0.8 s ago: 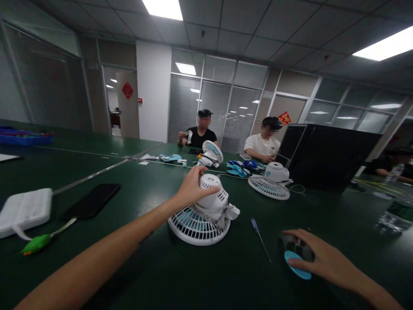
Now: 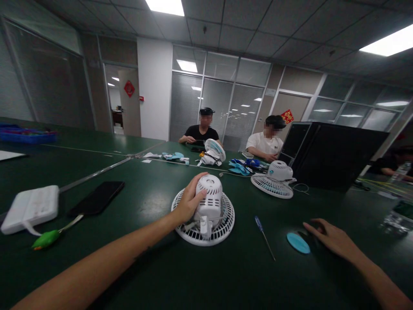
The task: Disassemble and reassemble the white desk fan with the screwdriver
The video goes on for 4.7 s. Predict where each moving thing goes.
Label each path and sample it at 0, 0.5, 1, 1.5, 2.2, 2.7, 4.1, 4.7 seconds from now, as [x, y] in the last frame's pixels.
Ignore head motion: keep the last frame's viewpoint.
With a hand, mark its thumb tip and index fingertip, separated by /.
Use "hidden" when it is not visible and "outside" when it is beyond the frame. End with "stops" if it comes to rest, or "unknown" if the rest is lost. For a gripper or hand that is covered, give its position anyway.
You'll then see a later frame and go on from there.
blue-handled screwdriver: [263, 234] [263, 234] [263, 234] [263, 234] [263, 234] [263, 234] [229, 161] [225, 160]
left hand: [206, 190]/[209, 174] [205, 190]/[208, 174] [205, 190]/[207, 175] [210, 194]/[207, 175] [210, 195]/[207, 175] [210, 194]/[207, 174] [221, 189]/[215, 174] [219, 189]/[216, 177]
right hand: [305, 221]/[309, 224] [307, 224]/[313, 225] [309, 220]/[307, 221] [221, 186]/[223, 184] [218, 192]/[215, 184] [249, 222]/[259, 228] [225, 155]/[226, 143] [219, 156]/[224, 142]

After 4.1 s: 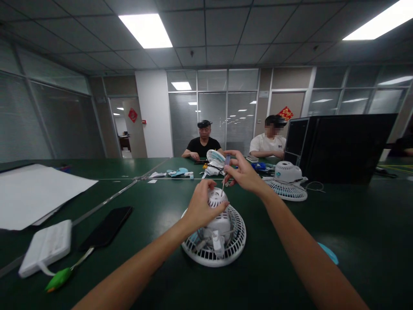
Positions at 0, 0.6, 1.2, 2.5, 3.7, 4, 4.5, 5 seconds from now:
blue-handled screwdriver: [225, 174] [220, 175] [224, 175] [220, 181] [211, 179] [217, 182] stops
left hand: [225, 202]/[217, 187] [223, 202]/[218, 190] [223, 204]/[220, 197] [224, 203]/[219, 197] [221, 200]/[219, 198] [221, 200]/[219, 197] [218, 193]/[222, 197] [216, 194]/[224, 200]
right hand: [223, 167]/[223, 154] [217, 169]/[220, 154] [226, 168]/[232, 150] [220, 179]/[222, 156] [209, 162]/[204, 162] [214, 162]/[216, 163] [209, 166]/[210, 165] [208, 162]/[209, 162]

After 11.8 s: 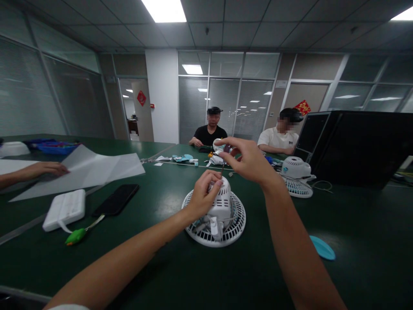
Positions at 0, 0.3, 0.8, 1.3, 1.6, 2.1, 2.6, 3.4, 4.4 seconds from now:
blue-handled screwdriver: [223, 165] [223, 165] [222, 165] [221, 166] [222, 166] [223, 165] hidden hidden [176, 200]
light blue round cap: [322, 247] [322, 247] [322, 247] [322, 247] [322, 247] [322, 247] [322, 247] [330, 257] [265, 207]
left hand: [221, 181]/[221, 188] [223, 181]/[220, 188] [223, 181]/[221, 188] [221, 182]/[223, 185] [222, 182]/[220, 186] [222, 182]/[221, 187] [222, 182]/[222, 186] [222, 180]/[223, 184] [175, 204]/[171, 210]
right hand: [220, 154]/[212, 146] [221, 156]/[211, 144] [220, 156]/[210, 143] [219, 152]/[210, 145] [216, 154]/[216, 152] [216, 153]/[214, 146] [264, 177]/[265, 177] [320, 244]/[317, 237] [266, 205]/[268, 209]

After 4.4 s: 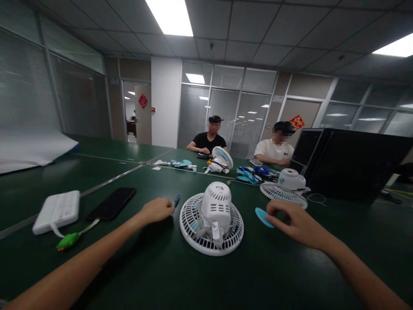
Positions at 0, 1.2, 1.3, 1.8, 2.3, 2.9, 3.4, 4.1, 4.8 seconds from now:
light blue round cap: [264, 217] [217, 188] stops
left hand: [173, 210]/[169, 216] [229, 200]/[219, 182] [229, 201]/[219, 182] [230, 201]/[220, 181] [228, 195]/[223, 185] [226, 196]/[222, 183] [229, 199]/[220, 184] [225, 191]/[222, 185] [222, 186]/[224, 184]
right hand: [265, 216]/[267, 219] [223, 184]/[218, 186] [223, 184]/[218, 186] [223, 185]/[219, 188] [223, 186]/[220, 188] [218, 186]/[221, 184] [219, 187]/[214, 188] [220, 177]/[223, 176] [214, 204]/[219, 185]

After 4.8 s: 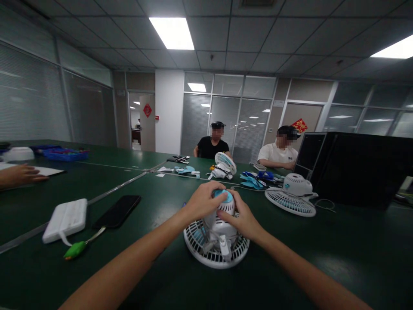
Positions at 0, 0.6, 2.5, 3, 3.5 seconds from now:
white desk fan: [218, 230] [221, 232] [325, 247] stops
light blue round cap: [223, 195] [229, 198] [334, 214] [333, 213] [331, 213]
left hand: [225, 193]/[228, 191] [227, 192]/[233, 187] [189, 216]/[189, 206] [189, 216]/[189, 206] unknown
right hand: [218, 211]/[222, 192] [222, 210]/[224, 191] [343, 215]/[339, 210] unknown

